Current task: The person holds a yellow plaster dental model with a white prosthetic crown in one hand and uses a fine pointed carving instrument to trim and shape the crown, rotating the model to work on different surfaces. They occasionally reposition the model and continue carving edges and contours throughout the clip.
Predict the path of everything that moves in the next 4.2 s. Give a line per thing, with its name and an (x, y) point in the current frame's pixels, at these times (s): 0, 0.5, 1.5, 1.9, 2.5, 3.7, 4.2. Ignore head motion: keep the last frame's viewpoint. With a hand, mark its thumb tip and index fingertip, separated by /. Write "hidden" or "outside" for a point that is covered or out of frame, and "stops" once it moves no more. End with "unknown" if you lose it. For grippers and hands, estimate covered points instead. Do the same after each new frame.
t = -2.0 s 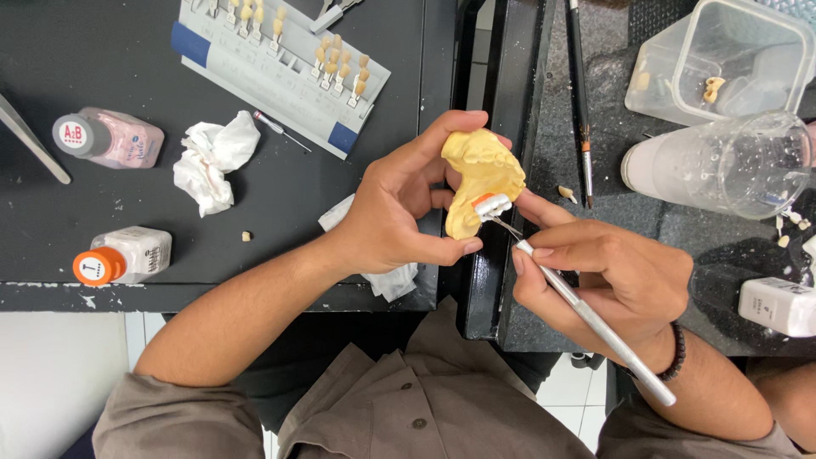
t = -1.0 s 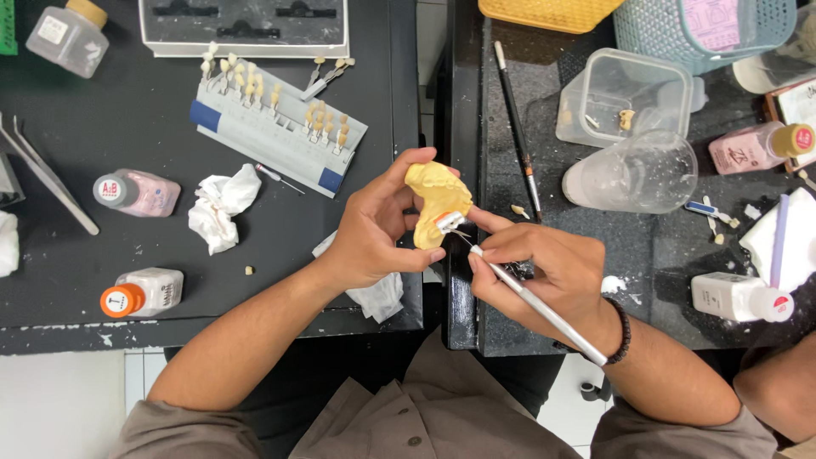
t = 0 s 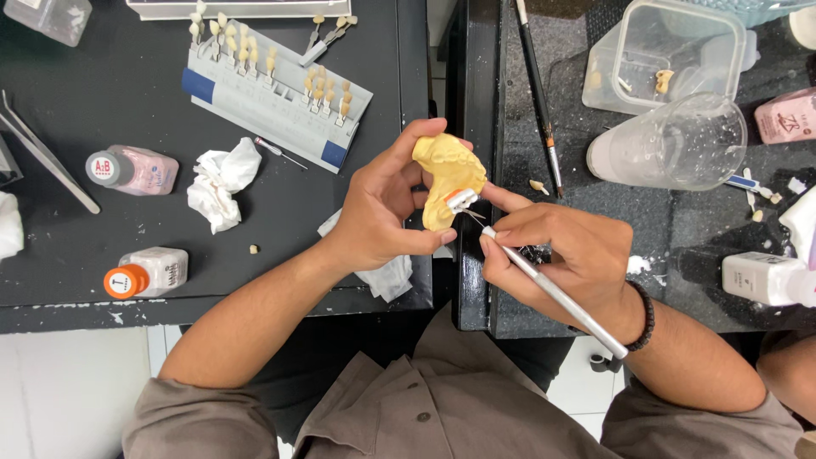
right hand: (482, 233)/(505, 234) (483, 236)/(504, 234) (483, 237)/(503, 235) (484, 237)/(505, 236) (496, 239)/(522, 237) (491, 242)/(512, 238) (489, 241)/(512, 237)

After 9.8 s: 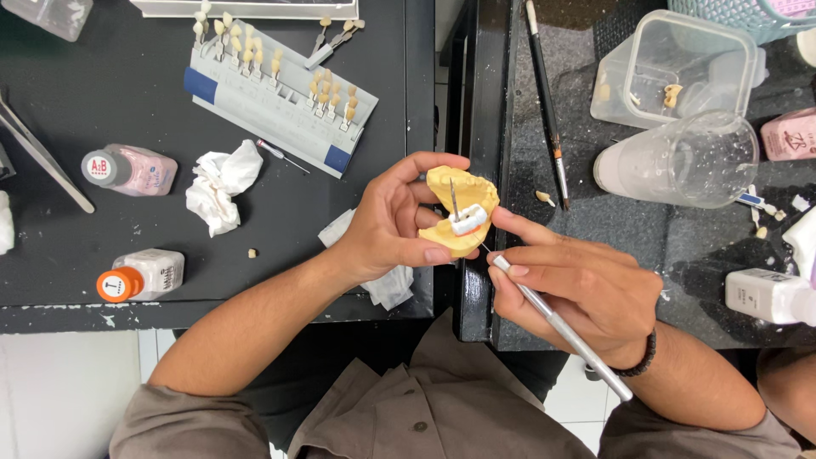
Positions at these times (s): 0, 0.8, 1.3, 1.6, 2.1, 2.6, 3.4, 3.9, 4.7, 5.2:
yellow plaster dental model with white crown: (463, 212) (461, 209) (460, 213) (459, 212) (460, 212) (458, 212) (457, 212) (457, 214) (455, 211) (451, 196)
left hand: (445, 254)/(464, 160) (443, 253)/(462, 159) (443, 256)/(462, 162) (441, 256)/(461, 163) (442, 255)/(461, 161) (440, 257)/(459, 160) (439, 260)/(457, 158) (439, 261)/(456, 160) (437, 258)/(455, 160) (446, 258)/(442, 138)

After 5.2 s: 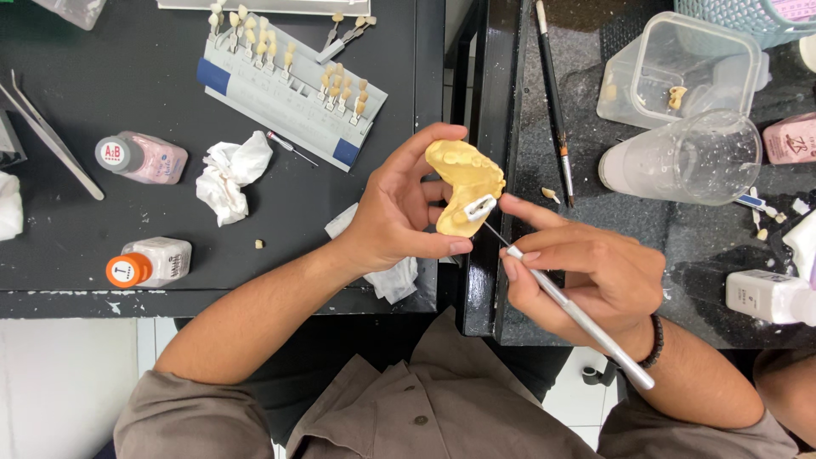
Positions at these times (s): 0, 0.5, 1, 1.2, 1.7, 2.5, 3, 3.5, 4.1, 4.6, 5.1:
left hand: (464, 248)/(462, 130) (467, 247)/(466, 140) (467, 243)/(463, 139) (467, 244)/(466, 143) (470, 246)/(466, 144) (472, 247)/(468, 146) (471, 249)/(469, 146) (472, 251)/(469, 149) (469, 246)/(468, 144) (470, 246)/(470, 141) (469, 247)/(470, 134)

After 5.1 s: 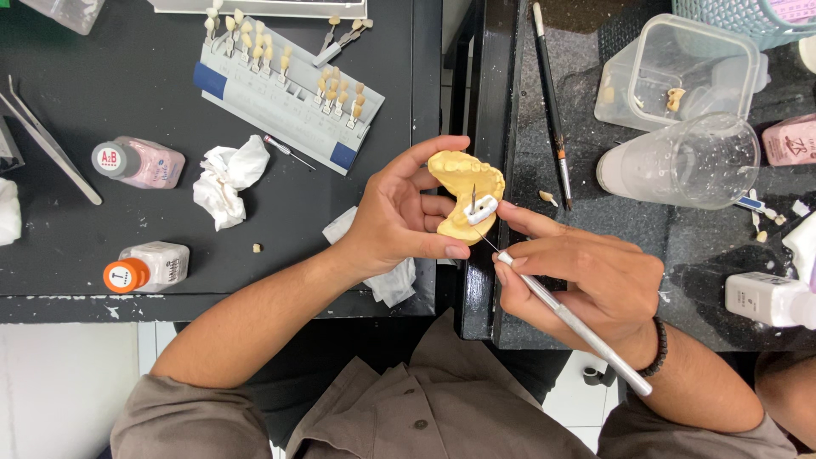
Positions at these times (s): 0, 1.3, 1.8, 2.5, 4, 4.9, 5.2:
yellow plaster dental model with white crown: (471, 196) (447, 193) (445, 202) (442, 203) (442, 204) (443, 204) (444, 219)
silver carving knife: (569, 317) (568, 312) (558, 309) (557, 312) (558, 311) (564, 320) (626, 270)
left hand: (464, 251)/(464, 137) (475, 251)/(435, 152) (478, 247)/(445, 173) (474, 248)/(443, 176) (471, 247)/(441, 178) (468, 251)/(446, 178) (455, 274)/(466, 193)
right hand: (498, 258)/(519, 252) (502, 255)/(524, 249) (493, 251)/(520, 246) (492, 256)/(515, 248) (490, 255)/(510, 246) (495, 260)/(516, 255) (553, 221)/(573, 222)

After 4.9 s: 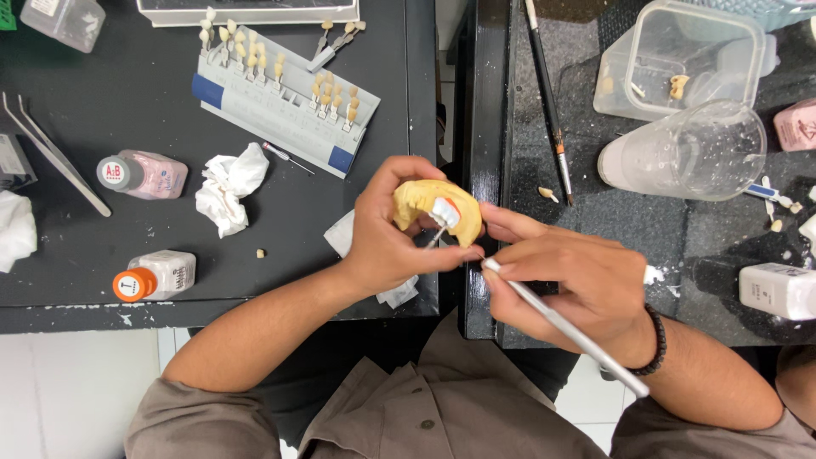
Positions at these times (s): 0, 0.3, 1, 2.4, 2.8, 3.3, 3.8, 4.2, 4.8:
yellow plaster dental model with white crown: (440, 208) (440, 224) (429, 227) (450, 275) (456, 257) (450, 249) (449, 244) (450, 246) (444, 240)
silver carving knife: (560, 323) (622, 271) (567, 268) (585, 327) (585, 326) (577, 334) (571, 336) (575, 326) (555, 327)
left hand: (467, 254)/(442, 182) (452, 278)/(461, 196) (420, 281)/(448, 198) (425, 324)/(466, 247) (432, 305)/(479, 227) (428, 298)/(475, 223) (430, 292)/(472, 215) (430, 297)/(470, 223) (428, 286)/(458, 198)
right hand: (490, 263)/(510, 258) (548, 223)/(568, 223) (515, 221)/(538, 216) (505, 287)/(527, 288) (506, 275)/(530, 276) (505, 282)/(530, 280) (497, 280)/(521, 282) (502, 276)/(524, 277) (481, 282)/(503, 280)

